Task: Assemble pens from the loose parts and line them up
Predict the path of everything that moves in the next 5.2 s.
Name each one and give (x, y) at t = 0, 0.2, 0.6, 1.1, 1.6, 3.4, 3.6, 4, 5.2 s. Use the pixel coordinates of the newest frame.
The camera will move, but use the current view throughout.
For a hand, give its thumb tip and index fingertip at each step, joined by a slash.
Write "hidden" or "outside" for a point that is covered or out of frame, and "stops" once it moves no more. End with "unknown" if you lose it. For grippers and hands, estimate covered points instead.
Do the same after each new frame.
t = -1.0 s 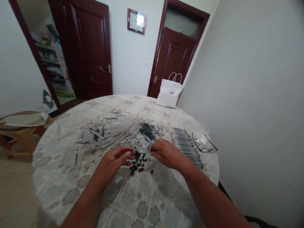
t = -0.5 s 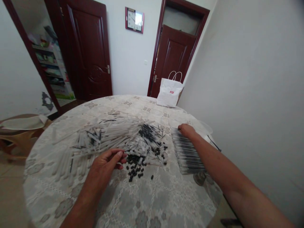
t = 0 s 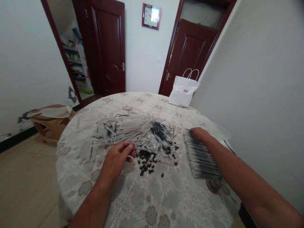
translucent pen barrel: hidden hidden hidden hidden hidden (136, 148) (135, 149) (130, 148) (125, 145)
thin black ink refill: hidden hidden hidden hidden hidden hidden hidden (157, 137) (146, 153)
left hand: (135, 144)/(135, 146) (134, 144)/(134, 146) (134, 144)/(135, 146) (134, 147)/(135, 148) (132, 149)/(135, 152) (137, 154)/(138, 153) (139, 152)/(140, 151) (130, 145)/(130, 147) (130, 144)/(130, 145)
right hand: (194, 134)/(190, 133) (193, 135)/(190, 133) (186, 136)/(186, 137) (169, 155)/(168, 153) (161, 151)/(156, 136) (153, 151)/(150, 146) (150, 153)/(146, 148) (166, 142)/(159, 142) (152, 152)/(152, 160)

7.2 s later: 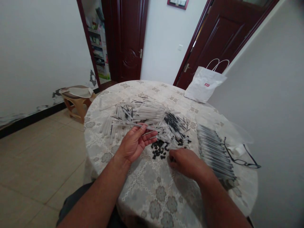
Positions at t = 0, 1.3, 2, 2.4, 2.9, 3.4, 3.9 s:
translucent pen barrel: (142, 126) (147, 132) (149, 133) stops
small black end plug: (171, 158) (162, 136) (165, 138) (165, 138) (165, 139) hidden hidden
left hand: (147, 127)/(146, 127) (155, 134)/(155, 132) (158, 136)/(156, 134) (158, 137)/(156, 135) stops
right hand: (175, 162)/(174, 162) (163, 139)/(163, 136) (167, 137)/(164, 143) (166, 138)/(164, 147) (166, 139)/(164, 145) (165, 141)/(164, 142) (165, 140)/(165, 147)

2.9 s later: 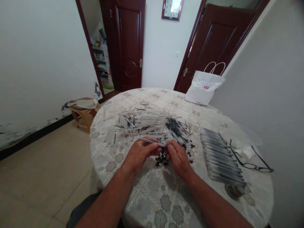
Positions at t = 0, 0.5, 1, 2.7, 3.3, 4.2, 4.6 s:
translucent pen barrel: (152, 142) (151, 142) (152, 141) (169, 133) (165, 136) (162, 138) (162, 138)
left hand: (159, 144)/(157, 142) (159, 144)/(158, 142) (160, 144)/(159, 143) (158, 143)/(159, 143) (151, 135)/(152, 132) (148, 134)/(149, 132) (145, 132)/(147, 129)
right hand: (168, 146)/(166, 152) (167, 147)/(166, 148) (167, 146)/(167, 154) (176, 140)/(173, 138) (179, 142)/(174, 138) (177, 145)/(172, 141) (176, 145)/(172, 140)

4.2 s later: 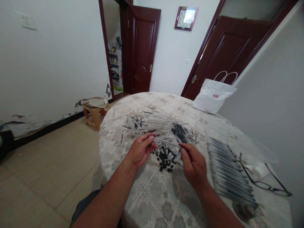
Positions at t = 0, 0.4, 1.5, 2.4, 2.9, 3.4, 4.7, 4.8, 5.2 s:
translucent pen barrel: (169, 142) (168, 143) (157, 146) (209, 140) (219, 139) (218, 138) stops
left hand: (155, 137)/(156, 135) (152, 134)/(154, 132) (150, 133)/(151, 132) (159, 139)/(158, 139) (155, 136)/(153, 136) (152, 134)/(151, 134) (156, 137)/(156, 138) (153, 135)/(154, 137) (153, 135)/(153, 138)
right hand: (183, 151)/(179, 146) (182, 151)/(178, 146) (167, 156)/(164, 152) (210, 145)/(207, 143) (219, 142)/(218, 140) (220, 142)/(217, 142) (181, 145)/(179, 139) (191, 144)/(189, 141) (186, 146)/(186, 144)

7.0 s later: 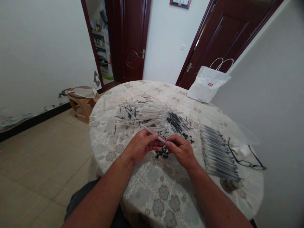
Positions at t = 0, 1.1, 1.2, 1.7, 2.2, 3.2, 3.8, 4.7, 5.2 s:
translucent pen barrel: (154, 134) (144, 127) (146, 127) (150, 131) (150, 130) (153, 133) (152, 133) (152, 134) (170, 125)
small black end plug: hidden (164, 147) (165, 141) (164, 136) (163, 137) (167, 138) (167, 139) (165, 140) hidden
left hand: (159, 135)/(156, 136) (149, 126)/(147, 127) (151, 127)/(149, 128) (157, 132)/(153, 130) (158, 132)/(154, 130) (160, 134)/(157, 133) (160, 135)/(157, 134) (160, 136)/(158, 136) (159, 136)/(160, 136)
right hand: (166, 142)/(165, 144) (168, 149)/(165, 149) (167, 144)/(165, 143) (165, 139)/(166, 137) (165, 140)/(165, 137) (167, 139)/(166, 141) (169, 139)/(167, 145) (166, 141)/(165, 146) (175, 135)/(173, 133)

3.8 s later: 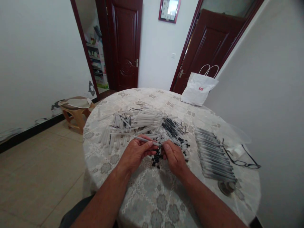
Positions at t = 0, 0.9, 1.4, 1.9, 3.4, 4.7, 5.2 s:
translucent pen barrel: (146, 141) (147, 142) (165, 132) (171, 129) (150, 142) (149, 144) (181, 142)
left hand: (154, 142)/(152, 142) (155, 143)/(153, 144) (154, 144)/(155, 143) (154, 148)/(156, 148) (137, 133)/(137, 129) (141, 134)/(142, 132) (148, 137)/(146, 137)
right hand: (164, 146)/(162, 152) (161, 148)/(161, 153) (170, 141)/(168, 139) (175, 139)/(174, 137) (162, 150)/(160, 149) (156, 152)/(154, 154) (188, 145)/(185, 145)

